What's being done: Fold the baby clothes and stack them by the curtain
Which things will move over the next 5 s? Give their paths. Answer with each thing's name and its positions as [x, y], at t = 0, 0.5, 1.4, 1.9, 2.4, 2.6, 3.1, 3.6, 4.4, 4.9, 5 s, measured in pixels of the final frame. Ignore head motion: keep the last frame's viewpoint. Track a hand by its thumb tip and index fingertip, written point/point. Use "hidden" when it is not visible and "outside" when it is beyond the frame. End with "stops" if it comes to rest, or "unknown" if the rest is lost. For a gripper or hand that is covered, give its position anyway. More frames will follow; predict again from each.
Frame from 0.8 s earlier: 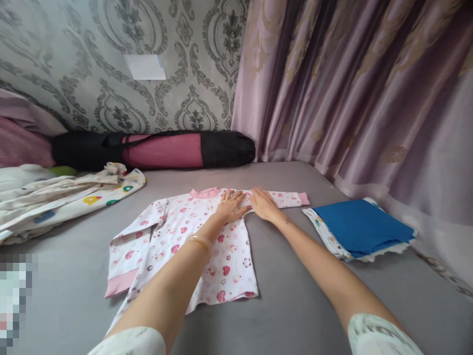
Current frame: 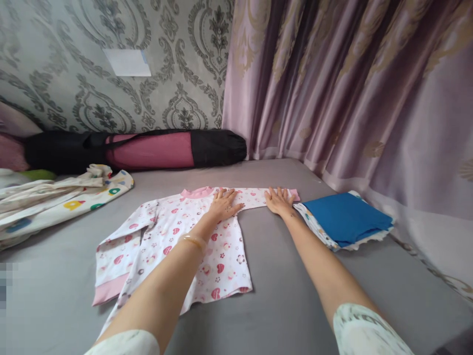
pink patterned long-sleeve baby shirt: [195, 237] [195, 237] [195, 237] [196, 239] [196, 236] [196, 236] [191, 241] [189, 242] stops
left hand: [243, 205]/[239, 193] [235, 208]/[233, 195] [102, 255]/[91, 262] [115, 270]/[95, 282] [83, 269]/[101, 259] [71, 260]/[82, 251] [72, 246]/[56, 251] [43, 230]/[29, 233] [118, 214]/[123, 205] [149, 211]/[149, 202] [149, 211]/[150, 202]
right hand: [267, 192]/[270, 188] [256, 190]/[258, 182] [198, 200]/[205, 189] [156, 212]/[159, 201] [152, 211]/[159, 201] [152, 211]/[159, 200] [151, 212]/[159, 200] [146, 217]/[157, 200] unknown

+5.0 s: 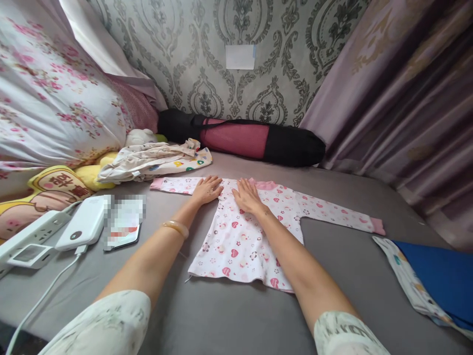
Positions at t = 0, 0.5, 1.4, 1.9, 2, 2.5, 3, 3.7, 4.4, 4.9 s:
left hand: [222, 187]/[222, 180] [221, 186]/[221, 180] [216, 181]/[217, 180] [206, 228]/[199, 233] [208, 238]/[200, 241] [215, 255]/[201, 256] [206, 253]/[194, 251] [219, 218]/[214, 208] [215, 220]/[218, 214] [243, 238]/[247, 228]
right hand: [233, 189]/[237, 181] [244, 188]/[249, 180] [277, 196]/[275, 188] [302, 258]/[307, 269] [299, 265]/[307, 278] [301, 275]/[309, 287] [305, 280]/[308, 275] [265, 229]/[265, 213] [264, 285]/[251, 258] [284, 277]/[265, 276]

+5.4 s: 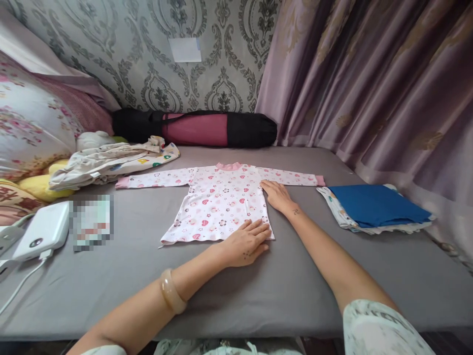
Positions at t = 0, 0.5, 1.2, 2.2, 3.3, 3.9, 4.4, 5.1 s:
left hand: [268, 247]/[274, 235] [236, 220]/[243, 217] [193, 200]/[201, 191] [241, 213]/[247, 205] [256, 178]/[260, 176] [262, 175]/[264, 174] [271, 181]/[265, 169] [262, 178]/[259, 164]
right hand: [271, 191]/[259, 185] [243, 197]/[242, 186] [236, 204]/[238, 190] [253, 228]/[241, 227] [314, 180]/[311, 177] [313, 172]/[314, 171] [314, 144]/[315, 145] [272, 140]/[272, 143]

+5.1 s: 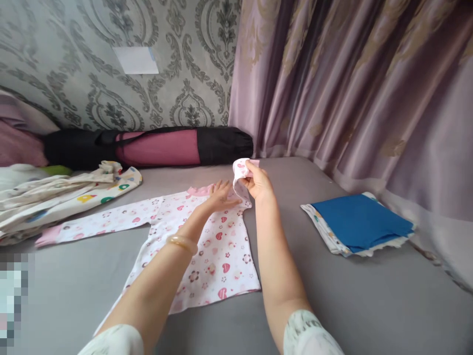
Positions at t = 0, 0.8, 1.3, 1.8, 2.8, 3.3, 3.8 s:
pink patterned long-sleeve baby shirt: [200, 239] [204, 240] [204, 239] [203, 238] [205, 240] [207, 240] [211, 238]
left hand: [240, 202]/[236, 184] [179, 189]/[189, 196] [193, 206]/[196, 198] [172, 200]/[177, 191] [170, 206]/[174, 197] [172, 203]/[175, 200] [173, 203]/[176, 203]
right hand: [244, 161]/[244, 165] [192, 197]/[194, 195] [237, 174]/[236, 174] [242, 176]/[241, 176] [215, 197]/[226, 187] [216, 195]/[227, 186] [221, 196]/[233, 186]

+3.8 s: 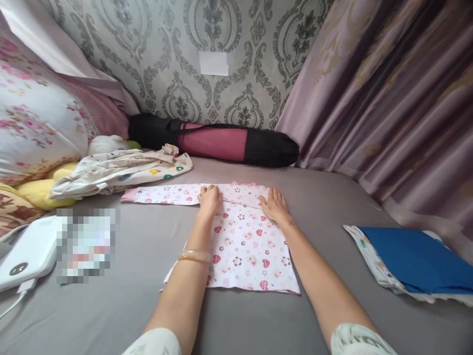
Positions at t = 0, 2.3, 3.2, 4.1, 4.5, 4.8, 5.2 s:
left hand: [220, 192]/[221, 193] [159, 194]/[153, 190] [155, 167]/[153, 163] [216, 160]/[218, 161] [254, 181]/[253, 180] [220, 183]/[223, 176] [212, 200]/[215, 187]
right hand: [262, 196]/[272, 189] [205, 199]/[211, 187] [208, 193]/[209, 191] [233, 192]/[230, 187] [266, 188]/[254, 190] [263, 189]/[257, 189] [267, 196]/[269, 190]

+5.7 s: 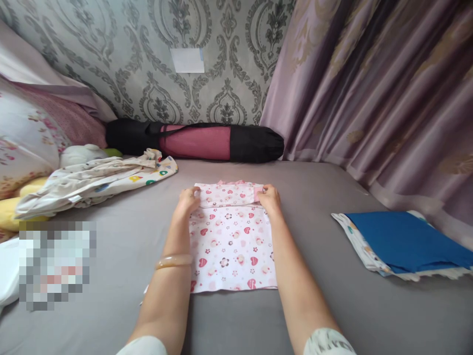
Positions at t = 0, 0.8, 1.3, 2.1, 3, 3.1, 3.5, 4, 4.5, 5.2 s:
left hand: [197, 200]/[200, 190] [189, 211]/[191, 200] [193, 200]/[194, 190] [225, 195]/[220, 186] [216, 192]/[206, 185] [214, 191]/[204, 185] unknown
right hand: [260, 194]/[261, 188] [258, 195]/[259, 188] [255, 189]/[257, 182] [229, 198]/[227, 188] [238, 196]/[244, 187] [241, 194]/[247, 185] [249, 193]/[256, 186] [256, 192]/[262, 186] [244, 190]/[248, 182] [233, 197]/[232, 188]

